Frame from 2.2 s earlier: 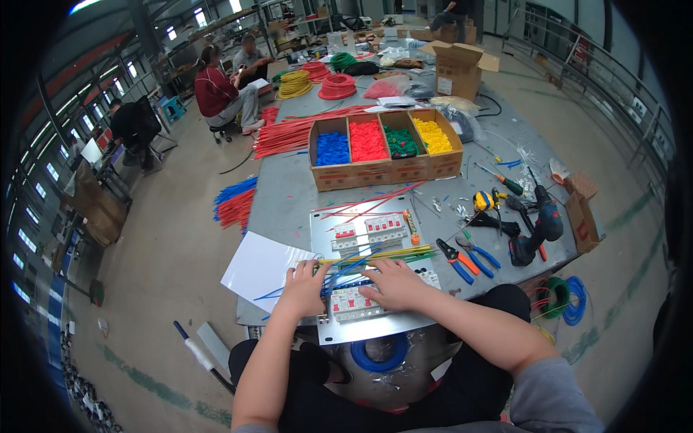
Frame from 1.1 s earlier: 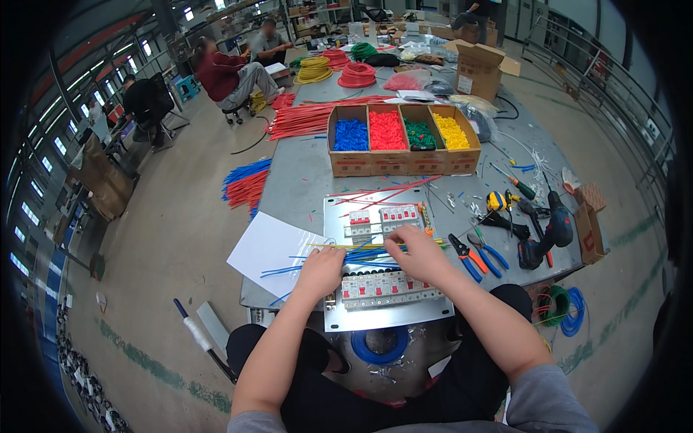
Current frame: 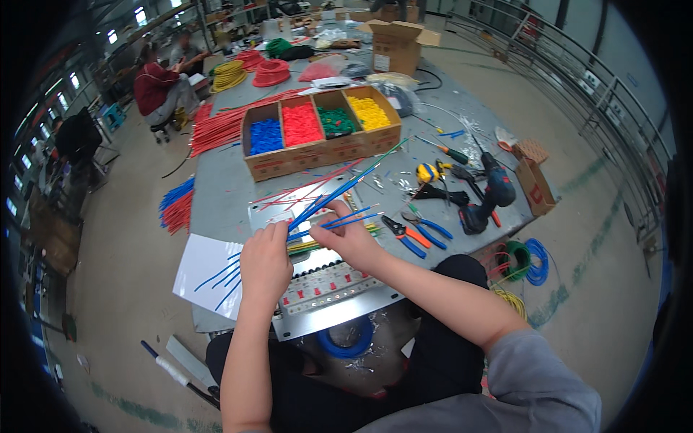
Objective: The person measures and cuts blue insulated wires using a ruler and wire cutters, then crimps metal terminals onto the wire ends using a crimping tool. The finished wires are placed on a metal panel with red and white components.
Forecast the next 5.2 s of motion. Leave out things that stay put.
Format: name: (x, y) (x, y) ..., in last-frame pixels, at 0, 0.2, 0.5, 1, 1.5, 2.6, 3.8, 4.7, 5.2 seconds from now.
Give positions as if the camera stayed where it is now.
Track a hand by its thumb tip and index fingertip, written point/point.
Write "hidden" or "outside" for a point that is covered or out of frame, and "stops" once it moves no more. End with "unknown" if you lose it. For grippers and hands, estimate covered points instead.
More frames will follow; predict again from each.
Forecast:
bundle of blue wires: (284, 231) (299, 227) (291, 229) (262, 241) (205, 256) (287, 252) (321, 190) (299, 184) (243, 186)
single green wire: (344, 188) (362, 181) (353, 181) (365, 183) (333, 219) hidden hidden hidden hidden
left hand: (279, 246)/(282, 233) (292, 242)/(294, 229) (291, 238)/(287, 233) (260, 244)/(256, 243) (207, 260)/(202, 262) (289, 256)/(298, 245) (327, 217)/(317, 204) (308, 209)/(313, 203) (267, 196)/(272, 193)
right hand: (311, 231)/(315, 213) (323, 214)/(324, 205) (353, 199)/(339, 189) (393, 160)/(380, 166) (364, 203)/(352, 207) (323, 253)/(316, 232) (303, 219)/(303, 224) (296, 228)/(294, 224) (289, 227)/(286, 229)

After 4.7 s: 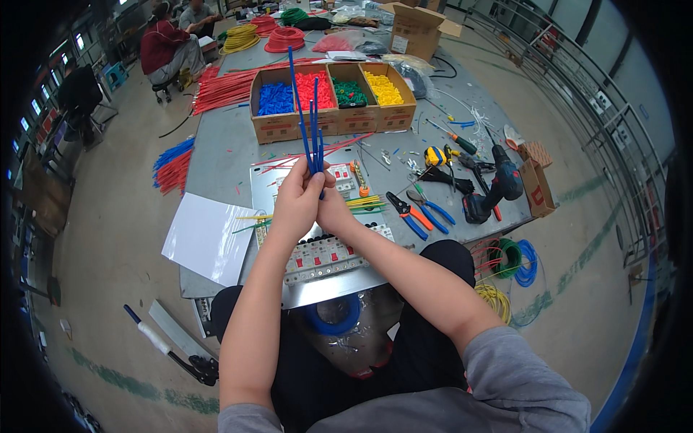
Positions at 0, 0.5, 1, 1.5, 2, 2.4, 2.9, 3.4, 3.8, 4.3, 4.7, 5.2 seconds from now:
bundle of blue wires: (314, 146) (255, 141) (247, 154) (245, 162) (250, 161) (252, 161) (236, 193) (242, 197) (246, 200) (299, 222) (290, 244) (277, 253)
left hand: (322, 172)/(328, 167) (282, 154)/(286, 152) (268, 159)/(274, 158) (261, 169)/(272, 163) (265, 169)/(271, 165) (268, 167)/(272, 171) (245, 173)/(250, 199) (256, 176)/(267, 208) (281, 185)/(301, 201) (301, 231)/(299, 223) (302, 237)/(300, 242) (271, 256)/(267, 248)
right hand: (304, 192)/(302, 189) (300, 189)/(295, 192) (311, 200)/(309, 213) (308, 210)/(305, 215) (311, 206)/(306, 212) (312, 206)/(311, 213) (305, 220)/(306, 224) (338, 179)/(323, 189) (330, 214)/(334, 211) (362, 212)/(363, 211) (365, 216)/(365, 214) (332, 234)/(331, 202)

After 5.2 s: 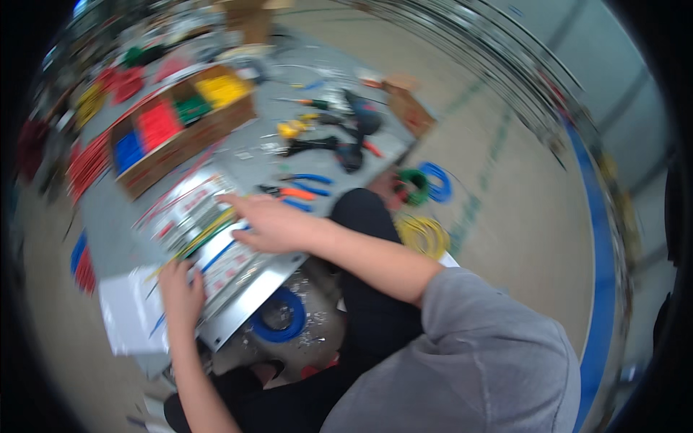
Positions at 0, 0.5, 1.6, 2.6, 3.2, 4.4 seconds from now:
wired metal breaker panel: hidden (504, 306) (516, 280) (543, 310) (523, 322) (452, 235)
white paper sheet: hidden (454, 283) (454, 283) (495, 330) hidden hidden
left hand: (201, 272)/(196, 265) (226, 261)/(213, 247) (224, 257)/(206, 249) (256, 259)/(238, 248) (257, 260)/(243, 244) (215, 273)/(203, 256)
right hand: (244, 235)/(235, 205) (402, 303)/(399, 302) (475, 306)/(488, 298) (517, 340)/(513, 341) (499, 363)/(505, 357) (451, 296)/(449, 274)

